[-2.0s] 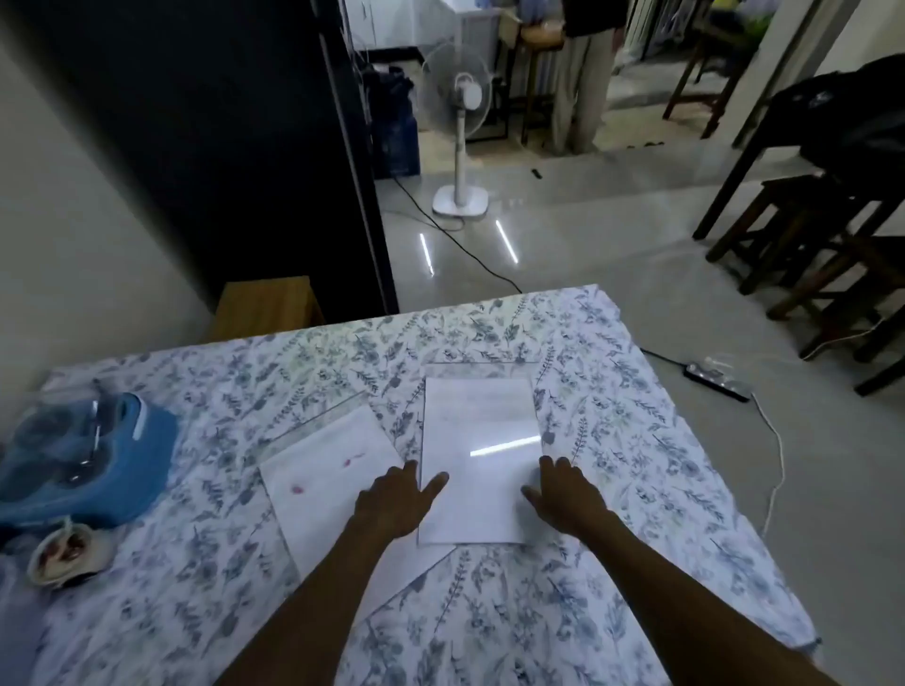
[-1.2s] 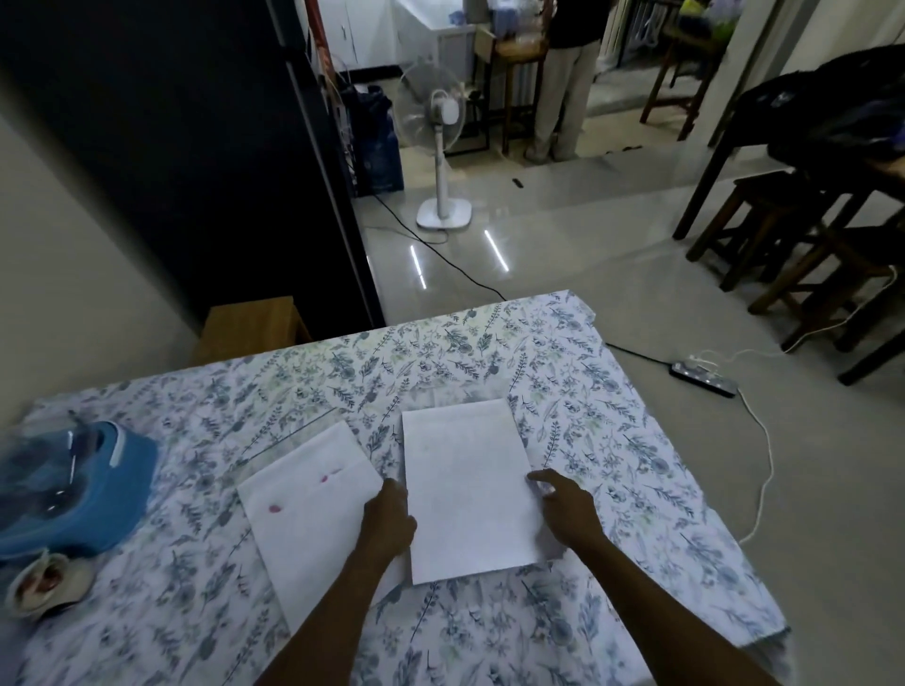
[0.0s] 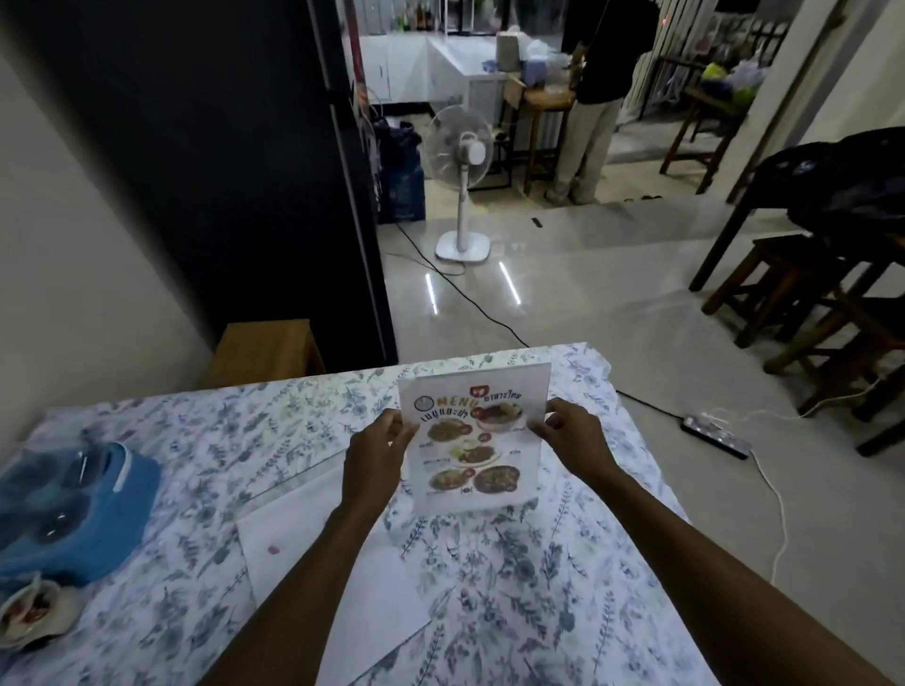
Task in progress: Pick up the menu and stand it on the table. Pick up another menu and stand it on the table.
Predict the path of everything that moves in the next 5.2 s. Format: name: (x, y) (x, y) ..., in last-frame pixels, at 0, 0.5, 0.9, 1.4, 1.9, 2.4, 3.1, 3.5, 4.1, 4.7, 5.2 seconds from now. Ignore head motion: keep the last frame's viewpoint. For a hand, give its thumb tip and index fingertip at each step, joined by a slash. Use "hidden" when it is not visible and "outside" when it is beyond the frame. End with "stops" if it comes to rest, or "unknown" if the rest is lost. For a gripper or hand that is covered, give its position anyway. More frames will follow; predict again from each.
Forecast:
Chinese food menu in acrylic stand: (328, 576) (328, 576) (328, 576) (328, 576) (328, 576) (328, 576) (328, 576) (328, 576) (328, 576) (302, 622) (227, 660)
left hand: (417, 421)/(411, 427) (416, 410)/(410, 416) (415, 410)/(410, 417) (416, 413)/(412, 424) (418, 420)/(409, 429) (418, 441)/(406, 440) (396, 458)/(381, 431) (308, 536)/(297, 510) (272, 640)/(255, 617) (241, 664)/(215, 676) outside
right hand: (532, 421)/(537, 417) (523, 416)/(531, 414) (522, 419)/(532, 418) (516, 422)/(531, 420) (515, 425)/(532, 422) (519, 433)/(533, 437) (466, 460)/(480, 459) (369, 520)/(384, 532) (367, 597)/(394, 569) (376, 665)/(379, 633) (334, 672)/(324, 652)

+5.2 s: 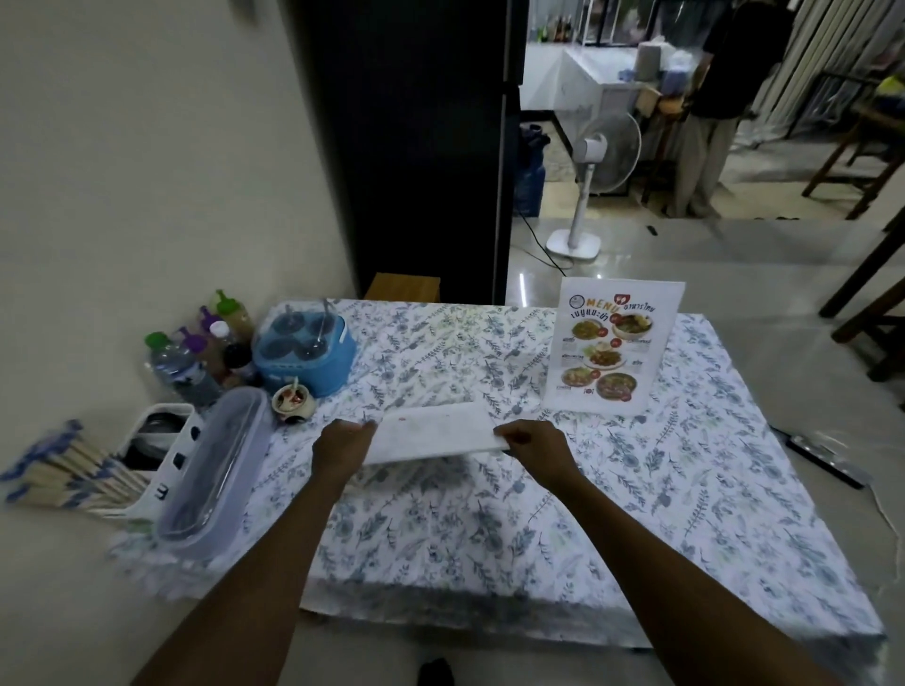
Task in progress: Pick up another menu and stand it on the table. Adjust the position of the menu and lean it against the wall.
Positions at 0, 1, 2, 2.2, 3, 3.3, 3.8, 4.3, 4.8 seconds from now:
Thai food menu in acrylic stand: (609, 348) (609, 348) (609, 348) (609, 348) (609, 348) (609, 348) (609, 348) (606, 343) (644, 294)
Chinese food menu in acrylic stand: (431, 433) (423, 349) stops
left hand: (372, 420)/(367, 445) (374, 324)/(373, 331) (377, 327)/(375, 328) (378, 330)/(374, 332) (385, 359)/(365, 353) (463, 387)/(442, 378) (557, 377)/(533, 365) (572, 368)/(553, 357) (613, 316)/(595, 311)
right hand: (507, 446)/(500, 435) (474, 308)/(480, 314) (477, 314)/(480, 314) (474, 317)/(481, 314) (527, 367)/(532, 366) (597, 432)/(603, 421) (687, 442)/(698, 428) (638, 385)/(654, 372) (673, 329)/(679, 325)

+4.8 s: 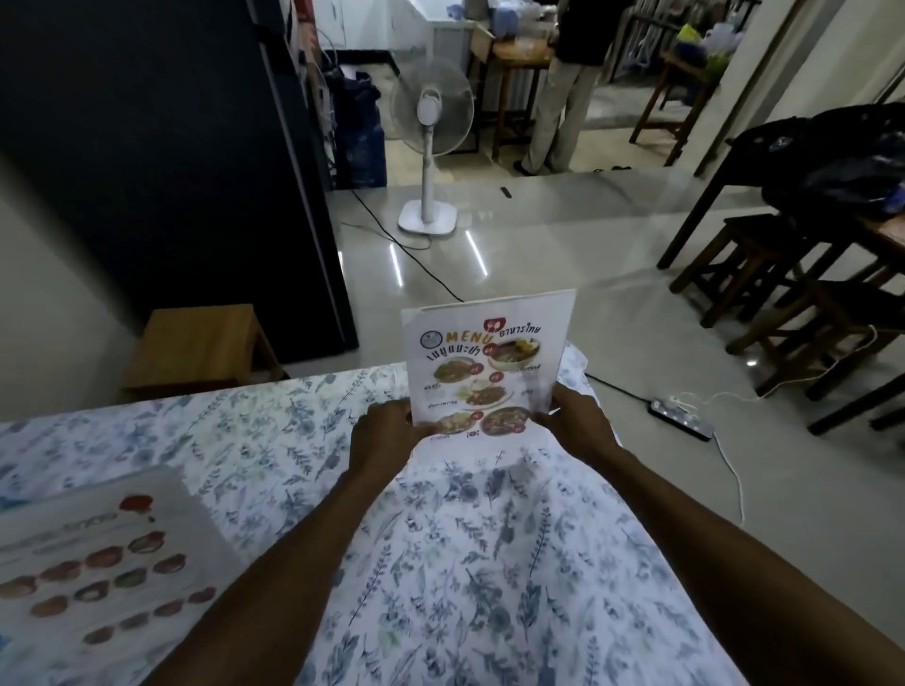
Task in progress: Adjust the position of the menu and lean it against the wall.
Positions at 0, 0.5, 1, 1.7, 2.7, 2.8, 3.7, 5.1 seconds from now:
Thai food menu in acrylic stand: (485, 375) (538, 308) (530, 300) stops
Chinese food menu in acrylic stand: (96, 583) (96, 583) (96, 583) (96, 583) (96, 583) (96, 583) (96, 583) outside
left hand: (446, 423)/(423, 406) (509, 347)/(482, 346) (501, 342)/(481, 333) (502, 341)/(471, 321) (382, 556)/(328, 507) (332, 617)/(279, 559) outside outside
right hand: (529, 415)/(536, 404) (571, 340)/(576, 328) (565, 337)/(573, 328) (577, 338)/(586, 328) (443, 520)/(461, 491) (388, 577)/(407, 541) (217, 633)/(255, 557) (58, 423)/(79, 411)

